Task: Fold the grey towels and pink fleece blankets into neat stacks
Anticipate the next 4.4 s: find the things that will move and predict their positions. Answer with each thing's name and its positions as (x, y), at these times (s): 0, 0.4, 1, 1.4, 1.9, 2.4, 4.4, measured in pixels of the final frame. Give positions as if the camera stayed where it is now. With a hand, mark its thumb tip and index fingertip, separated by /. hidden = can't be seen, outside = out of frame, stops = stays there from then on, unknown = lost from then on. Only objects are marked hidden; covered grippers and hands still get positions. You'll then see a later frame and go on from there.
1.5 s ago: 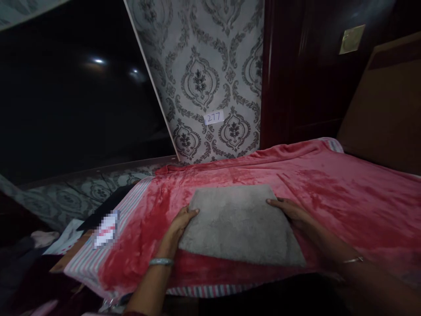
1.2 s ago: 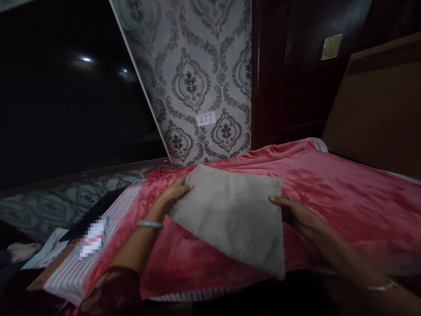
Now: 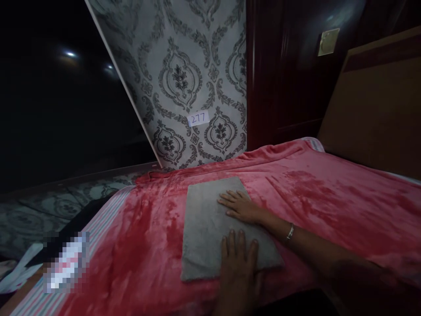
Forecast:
grey towel: (222, 226) (222, 226) (222, 225) (223, 224) (222, 227) (221, 225) (191, 281)
left hand: (261, 275)/(256, 241) (258, 269)/(258, 245) (244, 271)/(240, 250) (244, 271)/(238, 251) (245, 273)/(238, 253) (240, 276)/(238, 250) (145, 302)/(147, 290)
right hand: (224, 214)/(217, 202) (221, 187)/(218, 181) (214, 230)/(203, 218) (207, 193)/(204, 186) (190, 212)/(184, 205) (199, 199)/(196, 188) (244, 215)/(241, 219)

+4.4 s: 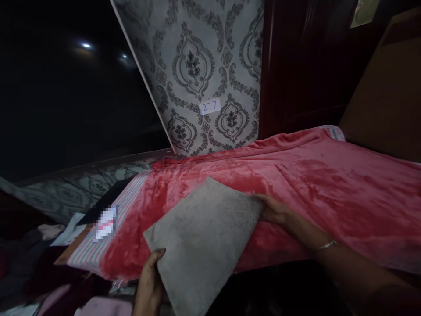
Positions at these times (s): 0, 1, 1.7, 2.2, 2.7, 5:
grey towel: (201, 241) (226, 218) (224, 214) (225, 216) (229, 221) (230, 196)
right hand: (249, 196)/(246, 199) (256, 210)/(253, 206) (257, 216)/(254, 210) (257, 202)/(252, 202) (256, 203)/(251, 197) (266, 175)/(263, 172)

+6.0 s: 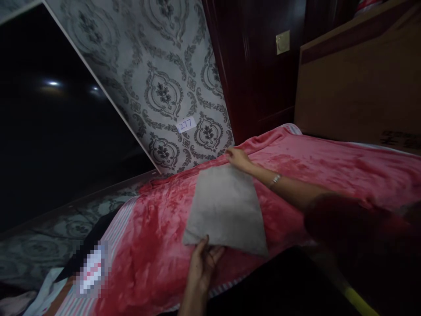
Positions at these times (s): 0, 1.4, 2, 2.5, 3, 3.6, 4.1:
grey towel: (226, 207) (223, 209) (217, 205) stops
left hand: (207, 234)/(204, 231) (199, 209)/(197, 198) (194, 223)/(194, 223) (199, 224)/(196, 220) (199, 229)/(195, 220) (213, 210)/(214, 198) (214, 198)/(210, 188)

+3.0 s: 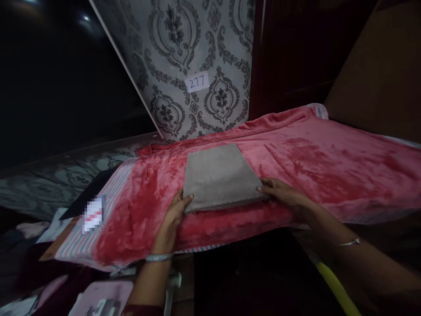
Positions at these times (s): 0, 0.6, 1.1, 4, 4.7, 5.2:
grey towel: (219, 177) (217, 176) (218, 178) (198, 217) (213, 185) (214, 188)
left hand: (197, 196)/(193, 188) (213, 181)/(216, 170) (215, 170)/(212, 160) (167, 224)/(167, 219) unknown

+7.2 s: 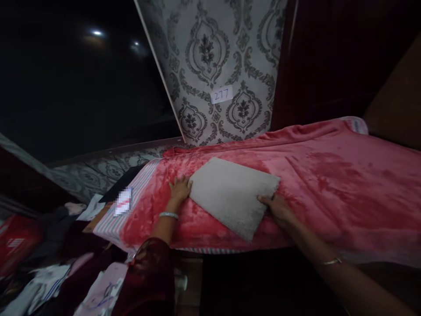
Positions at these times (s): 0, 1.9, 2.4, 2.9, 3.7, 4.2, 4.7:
grey towel: (232, 193) (232, 195) (238, 194) (242, 185) (245, 193) (245, 194) (245, 197)
right hand: (257, 197)/(258, 191) (258, 196)/(259, 191) (257, 199)/(260, 194) (262, 186)/(263, 182) (278, 190)/(275, 184) (279, 186)/(273, 183) (279, 186)/(272, 182)

